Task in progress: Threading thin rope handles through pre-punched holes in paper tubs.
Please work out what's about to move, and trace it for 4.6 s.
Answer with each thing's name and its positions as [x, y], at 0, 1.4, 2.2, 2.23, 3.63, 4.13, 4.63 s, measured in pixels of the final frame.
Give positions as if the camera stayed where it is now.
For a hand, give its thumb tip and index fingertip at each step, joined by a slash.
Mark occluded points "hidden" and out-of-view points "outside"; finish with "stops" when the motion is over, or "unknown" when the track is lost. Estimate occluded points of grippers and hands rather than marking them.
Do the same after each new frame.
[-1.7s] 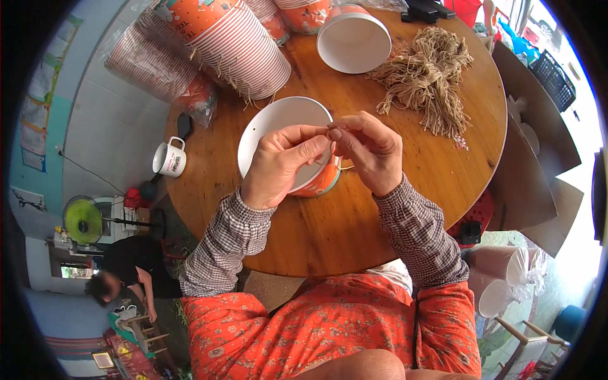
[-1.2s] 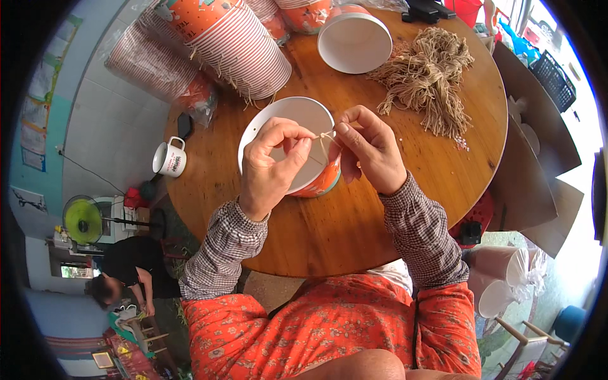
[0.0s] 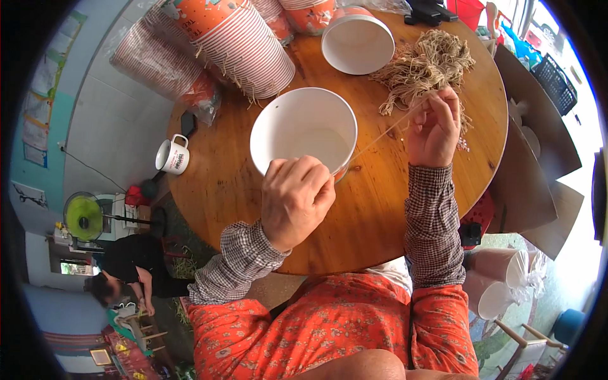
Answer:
orange paper tub: [304, 136] [265, 167] [280, 152] [284, 148] [273, 138] [286, 115] [310, 119]
thin tan rope handle: [380, 138] [270, 159] [292, 132] [297, 131] [366, 109] [377, 111] [356, 146]
left hand: [325, 176]/[322, 181] [252, 171]/[275, 155] [284, 135]/[278, 129] [286, 133]/[280, 127] [317, 116]/[289, 132] [319, 133]/[307, 134] [332, 158]/[333, 138]
right hand: [431, 94]/[438, 93] [281, 115]/[267, 132] [296, 144]/[294, 136] [299, 142]/[298, 134] [377, 115]/[374, 116] [383, 120]/[384, 116] [366, 151]/[362, 151]

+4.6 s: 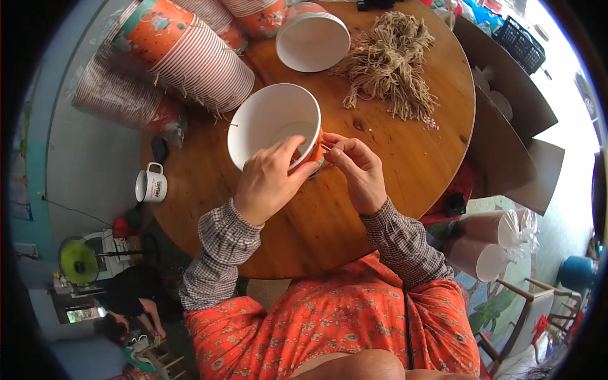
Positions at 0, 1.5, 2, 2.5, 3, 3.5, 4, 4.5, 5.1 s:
orange paper tub: [276, 129] [277, 154] [288, 147] stops
thin tan rope handle: [326, 147] [324, 168] [297, 148] [301, 152] [305, 160] [321, 143] [334, 139] [320, 135] [324, 136]
left hand: [304, 164]/[302, 144] [306, 150]/[305, 148] [293, 148]/[299, 150] [293, 152]/[298, 154] [290, 159]/[298, 164] [294, 149]/[311, 151] [312, 145]/[326, 143] [323, 140]/[330, 131] [317, 130]/[319, 133]
right hand: [336, 151]/[332, 151] [326, 192]/[321, 189] [318, 165]/[307, 137] [313, 154]/[309, 150] [319, 148]/[311, 133] [337, 142]/[331, 132] [351, 138]/[348, 133] [330, 132]/[328, 124] [330, 147]/[328, 138]

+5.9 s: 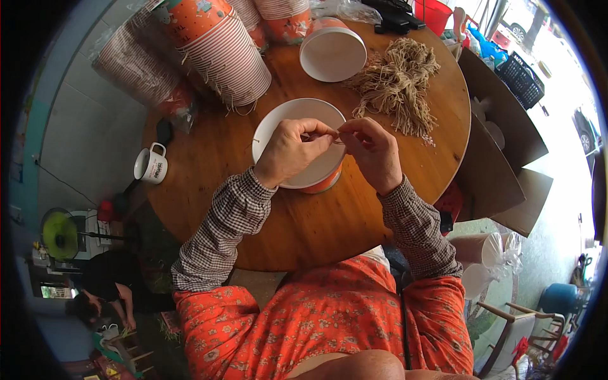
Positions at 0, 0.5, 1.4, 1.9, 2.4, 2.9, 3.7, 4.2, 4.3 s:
thin tan rope handle: [337, 136] [335, 135] [339, 135] [336, 139] [333, 143] stops
right hand: [344, 138]/[343, 131] [342, 140]/[344, 130] [340, 147]/[341, 138] [338, 156]/[339, 147] [337, 152]/[341, 144] [336, 157]/[338, 149] stops

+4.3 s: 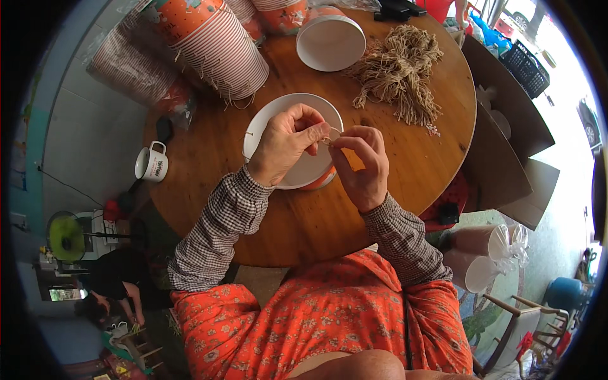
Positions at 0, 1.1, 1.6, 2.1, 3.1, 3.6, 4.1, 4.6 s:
left hand: [326, 124]/[323, 124] [328, 134]/[331, 126] [333, 132]/[334, 125] [329, 136]/[335, 129] [318, 134]/[332, 122] [326, 134]/[332, 129] [328, 139]/[330, 131] [321, 138]/[323, 126]
right hand: [336, 149]/[339, 143] [337, 148]/[341, 140] [338, 151]/[341, 142] [342, 143]/[342, 138] [330, 153]/[334, 143] [333, 137]/[336, 133] [335, 136]/[331, 134] [331, 146]/[331, 135]

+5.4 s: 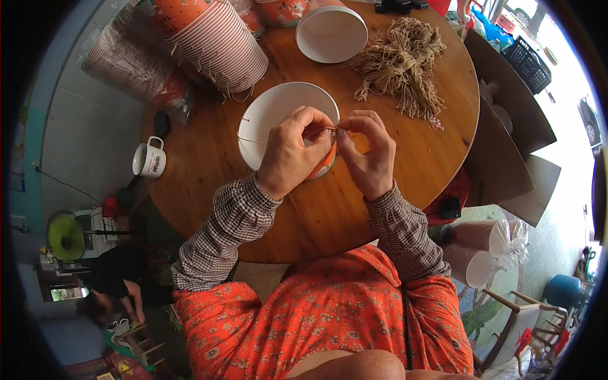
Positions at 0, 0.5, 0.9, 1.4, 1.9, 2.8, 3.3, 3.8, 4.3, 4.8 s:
orange paper tub: [288, 130] [288, 130] [288, 130] [288, 130] [288, 130] [288, 130] [266, 145] [261, 173] [232, 201] [271, 214]
thin tan rope handle: [333, 129] [333, 127] [332, 127] [325, 128] [316, 124] [320, 136] [306, 155] [302, 149] [289, 159] [266, 152]
left hand: [327, 130]/[326, 124] [319, 130]/[321, 121] [326, 132]/[325, 127] [316, 130]/[314, 123] [305, 124]/[303, 122] [309, 139]/[305, 139] [283, 170]/[281, 167] [278, 156]/[273, 160] [288, 184]/[292, 170] [272, 159]/[268, 128]
right hand: [339, 134]/[342, 126] [344, 127]/[340, 129] [336, 133]/[334, 130] [326, 139]/[328, 127] [327, 138]/[330, 129] [330, 133]/[332, 128] [352, 133]/[350, 124] [331, 141]/[327, 135] [295, 160]/[285, 156] [278, 146]/[282, 149]

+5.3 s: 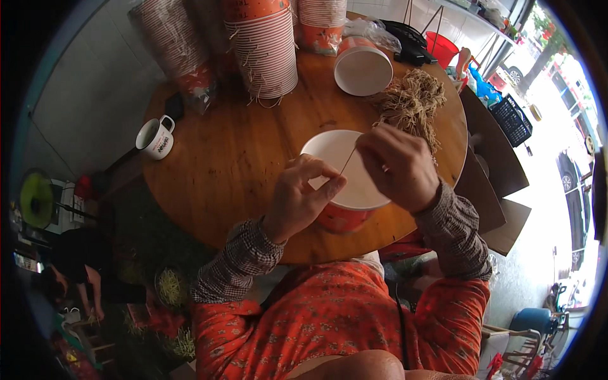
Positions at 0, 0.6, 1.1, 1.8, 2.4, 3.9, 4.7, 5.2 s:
orange paper tub: [344, 180] [331, 155] [325, 110] outside outside outside stops
orange paper tub: [363, 69] [363, 69] [363, 69] [363, 69] [363, 69] [355, 76] [295, 119] [308, 119]
left hand: [341, 181]/[337, 179] [309, 179]/[313, 172] [290, 102]/[290, 96] outside outside [329, 77]/[323, 75] [257, 118]/[252, 94] [329, 171]/[337, 164]
right hand: [366, 150]/[370, 148] [388, 158]/[395, 150] [349, 180]/[342, 172] [356, 166]/[353, 160] [356, 170]/[351, 164] [385, 82]/[389, 78] [388, 129]/[388, 125] [387, 125]/[388, 126]

